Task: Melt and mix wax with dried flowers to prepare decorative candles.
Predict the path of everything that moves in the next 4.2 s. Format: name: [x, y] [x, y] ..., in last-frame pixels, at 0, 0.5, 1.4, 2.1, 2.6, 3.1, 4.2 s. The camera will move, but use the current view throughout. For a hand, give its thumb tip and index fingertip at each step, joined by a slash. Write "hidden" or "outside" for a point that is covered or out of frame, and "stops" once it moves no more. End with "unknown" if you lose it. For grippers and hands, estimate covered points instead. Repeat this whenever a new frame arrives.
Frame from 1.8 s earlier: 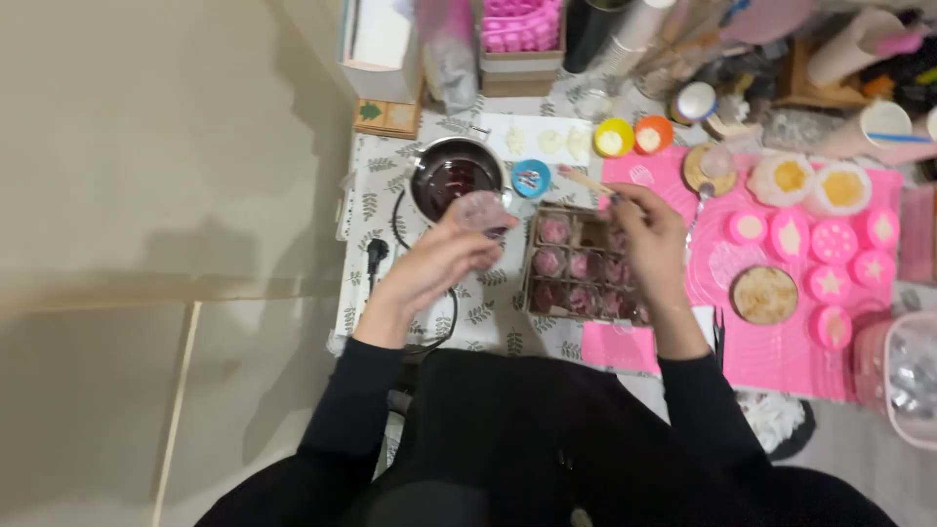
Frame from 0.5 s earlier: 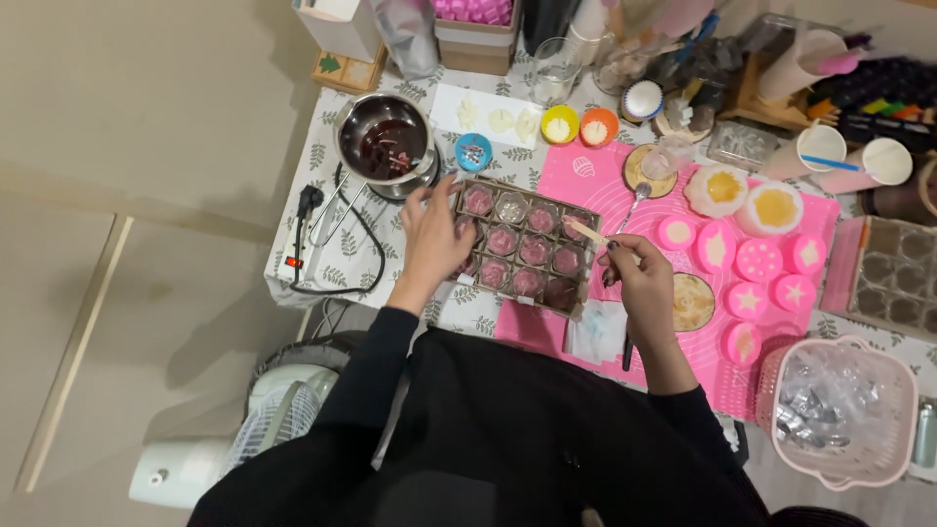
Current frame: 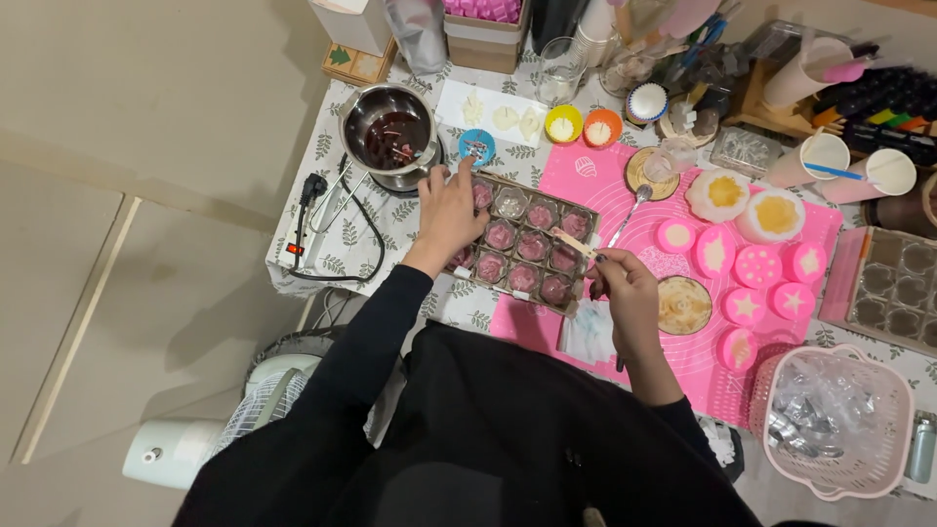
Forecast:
small glass cup with pink wax: [482, 195] [486, 195] [476, 199] [462, 211] [406, 191] [372, 164] [372, 165]
flat wooden stick: [575, 243] [596, 238] [585, 220] [455, 210] [396, 180] [369, 146] [356, 134]
left hand: [483, 215]/[468, 157] [486, 211]/[466, 153] [494, 213]/[480, 172] [460, 225]/[450, 186] [409, 195]/[392, 162] [373, 173]/[367, 145] [360, 181]/[360, 159]
right hand: [603, 263]/[594, 256] [622, 259]/[613, 251] [611, 248]/[598, 234] [476, 220]/[483, 214] [405, 182]/[413, 198] [385, 144]/[396, 149] [360, 129]/[363, 135]

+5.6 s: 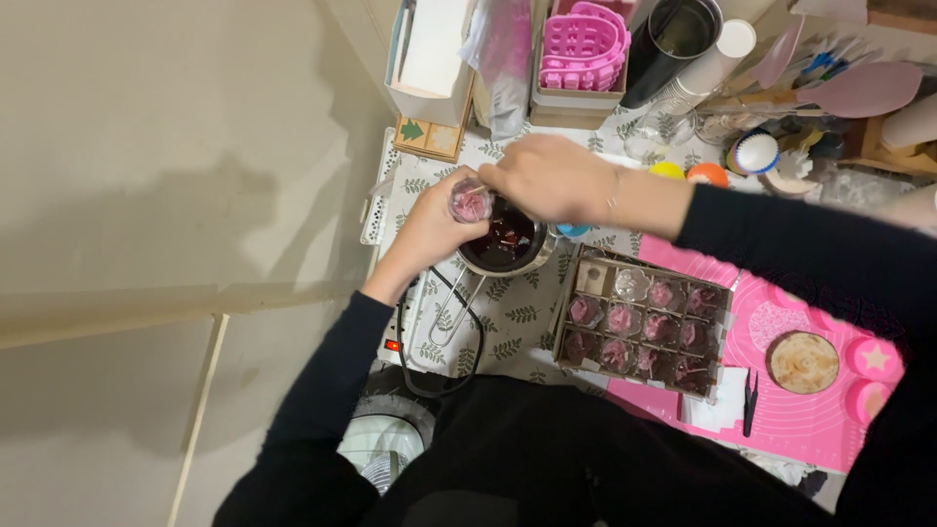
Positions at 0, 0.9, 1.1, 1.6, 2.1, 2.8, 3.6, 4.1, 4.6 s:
small glass cup with pink wax: [470, 201] [475, 204] [470, 205] [465, 207] [480, 206] [522, 266] [597, 267] [576, 256] [486, 194]
flat wooden stick: [476, 190] [485, 210] [487, 214] [530, 217] [669, 275] [633, 225] [602, 182] stops
small metal spoon: [744, 259] [744, 259] [744, 259] [744, 259] [744, 259] [744, 259] [729, 241] [668, 285] [496, 191]
left hand: [487, 225]/[482, 196] [495, 216]/[475, 188] [491, 216]/[472, 190] [485, 217]/[459, 187] [506, 218]/[479, 186] [550, 271]/[517, 244] [620, 275]/[593, 243] [596, 264]/[572, 232] [496, 201]/[476, 176]
right hand: [507, 191]/[494, 175] [529, 238]/[506, 203] [540, 246]/[512, 208] [584, 247]/[562, 220] [688, 304]/[681, 297] [588, 181]/[594, 184] [703, 254]/[709, 259] [686, 292]/[680, 274] [535, 223]/[537, 216]

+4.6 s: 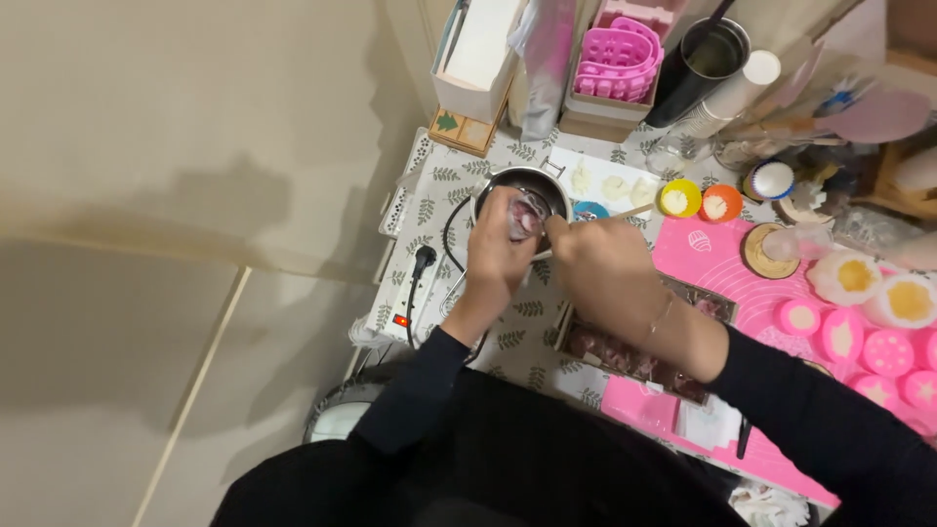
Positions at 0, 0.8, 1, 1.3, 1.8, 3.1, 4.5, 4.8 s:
small glass cup with pink wax: [526, 217] [510, 191] [511, 190] [493, 184] [482, 193] [509, 193] [509, 192] [516, 203]
small metal spoon: [542, 214] [545, 172] [547, 175] [565, 177] [565, 220] [554, 168] [553, 179] [562, 179]
left hand: [534, 225]/[519, 198] [523, 212]/[519, 178] [522, 215]/[522, 177] [502, 204]/[499, 165] [500, 217]/[486, 171] [520, 210]/[505, 169] [531, 201]/[506, 169] [534, 219]/[518, 181]
right hand: [570, 250]/[574, 243] [561, 184]/[544, 186] [564, 187]/[548, 188] [580, 197]/[565, 193] [580, 236]/[578, 228] [547, 173]/[538, 183] [556, 183]/[542, 177] [563, 184]/[545, 190]

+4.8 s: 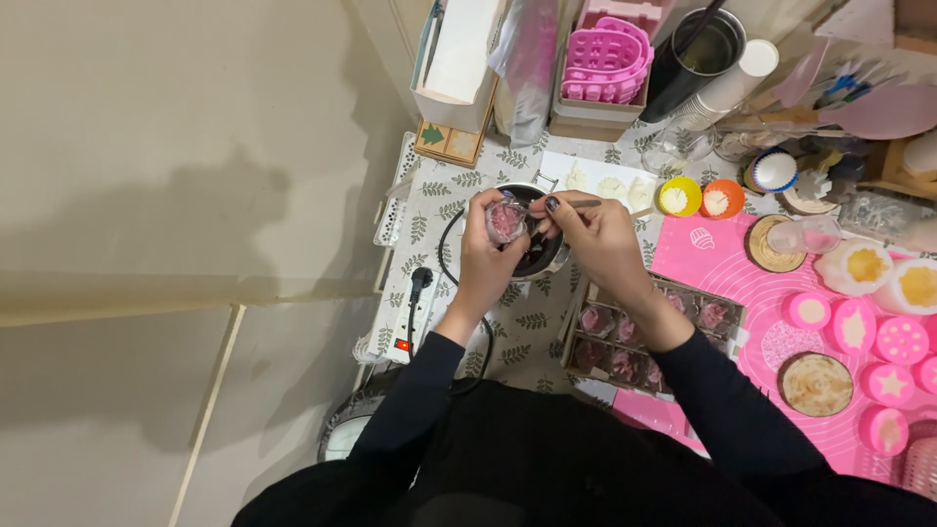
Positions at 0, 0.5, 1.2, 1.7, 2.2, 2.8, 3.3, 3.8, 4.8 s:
small glass cup with pink wax: [505, 220] [496, 218] [501, 240] [503, 233] [501, 223] [499, 227] [500, 230] [495, 235] [488, 221]
small metal spoon: [550, 205] [549, 202] [548, 211] [550, 195] [541, 204] [542, 203] [545, 200] [539, 210] [525, 223]
left hand: [525, 234]/[506, 198] [516, 238]/[503, 197] [517, 266]/[517, 223] [514, 266]/[522, 221] [514, 253]/[517, 210] [514, 254]/[519, 215] [515, 256]/[516, 217] [511, 260]/[509, 221] [507, 239]/[502, 202]
right hand: [553, 201]/[534, 207] [547, 200]/[528, 209] [541, 208]/[530, 213] [544, 197]/[531, 214] [543, 203]/[531, 204] [538, 204]/[532, 216] [542, 195]/[527, 214] [534, 207]/[520, 223] [536, 229]/[544, 231]

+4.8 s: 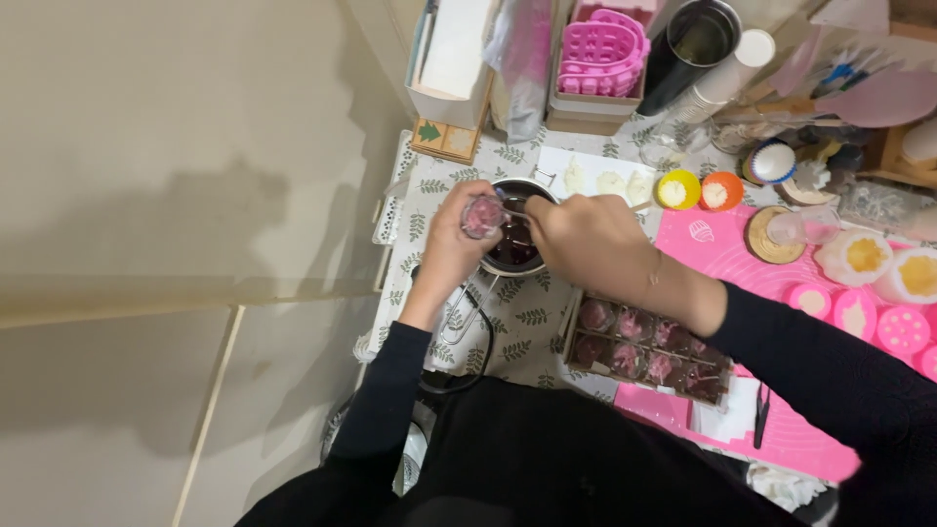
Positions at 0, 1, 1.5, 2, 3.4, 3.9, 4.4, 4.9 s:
small metal spoon: [517, 215] [513, 221] [519, 220] [546, 231] [513, 232] [519, 226] [512, 225] [511, 213]
left hand: [501, 233]/[494, 195] [497, 238]/[500, 197] [503, 232]/[501, 190] [481, 235]/[475, 190] [507, 241]/[494, 198] [511, 240]/[500, 195] [509, 236]/[491, 193] [504, 220]/[484, 173]
right hand: [529, 221]/[537, 223] [531, 227]/[529, 248] [538, 224]/[533, 245] [558, 245]/[555, 242] [531, 234]/[527, 231] [537, 229]/[525, 239] [526, 229]/[526, 228] [528, 223]/[515, 237]

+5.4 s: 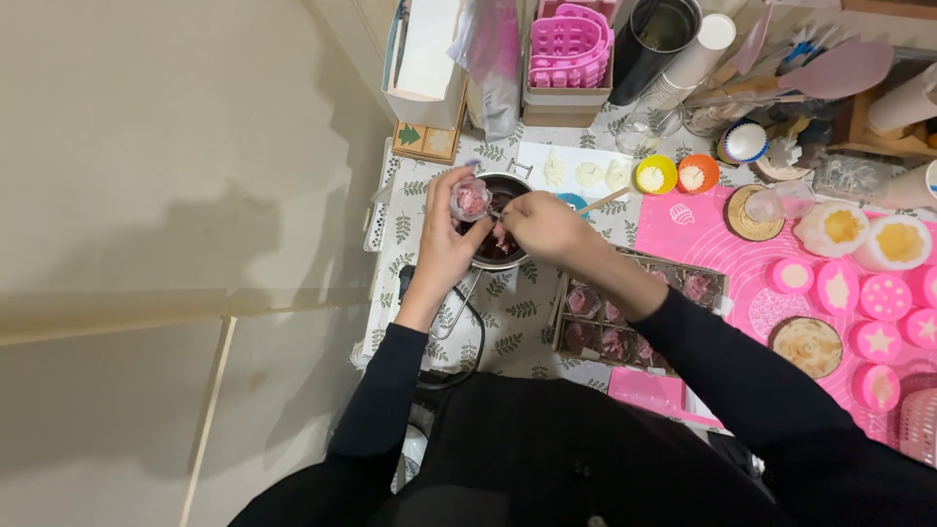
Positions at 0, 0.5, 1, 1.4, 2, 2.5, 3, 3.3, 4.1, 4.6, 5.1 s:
small glass cup with pink wax: [470, 199] [465, 193] [463, 189] [467, 185] [476, 184] [463, 168] [489, 177] [488, 182] [466, 188] [448, 208] [417, 240]
small metal spoon: [496, 214] [486, 211] [489, 208] [495, 202] [493, 203] [509, 187] [503, 201] [501, 207] [520, 191] [525, 236] [527, 242]
left hand: [488, 222]/[473, 169] [482, 214]/[471, 171] [486, 210]/[471, 170] [484, 209]/[465, 160] [490, 207]/[471, 161] [483, 188]/[456, 144] [505, 194]/[488, 148] [503, 200]/[483, 156] [490, 201]/[458, 165] [470, 225]/[447, 184] [446, 253]/[411, 213]
right hand: [508, 216]/[503, 234] [495, 216]/[489, 230] [504, 217]/[496, 229] [515, 205]/[506, 223] [502, 214]/[499, 226] [528, 202]/[519, 214] [521, 211]/[509, 225] [514, 213]/[506, 228] [539, 216]/[528, 224] [543, 261]/[543, 246] [543, 271]/[541, 263]

